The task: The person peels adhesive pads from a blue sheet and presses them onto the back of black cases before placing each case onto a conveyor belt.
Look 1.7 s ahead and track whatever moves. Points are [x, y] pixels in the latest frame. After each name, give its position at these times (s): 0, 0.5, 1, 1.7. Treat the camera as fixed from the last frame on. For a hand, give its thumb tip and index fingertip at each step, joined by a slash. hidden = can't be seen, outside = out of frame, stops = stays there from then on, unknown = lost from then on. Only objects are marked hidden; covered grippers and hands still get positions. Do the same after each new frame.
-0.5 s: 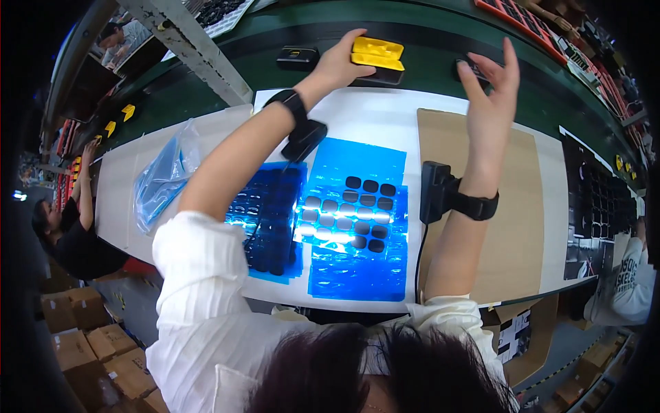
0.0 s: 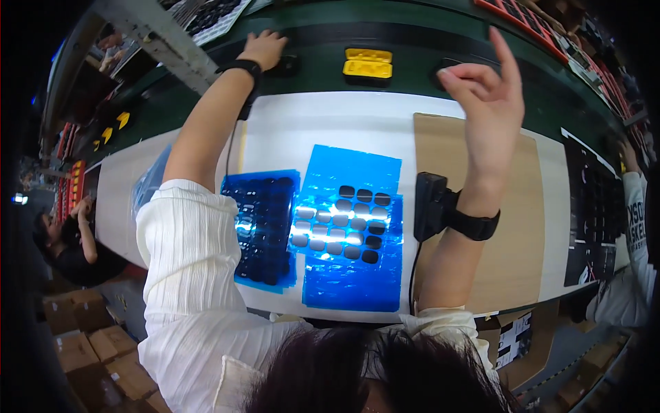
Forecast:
closed black case with yellow stripe: [283, 64] [283, 34] [364, 92] [370, 98]
left hand: [275, 56]/[285, 41] [282, 52]/[279, 21] [348, 150]/[351, 46] [392, 150]/[349, 42]
right hand: [444, 73]/[484, 35] [450, 80]/[480, 33] [405, 131]/[460, 50] [404, 127]/[459, 48]

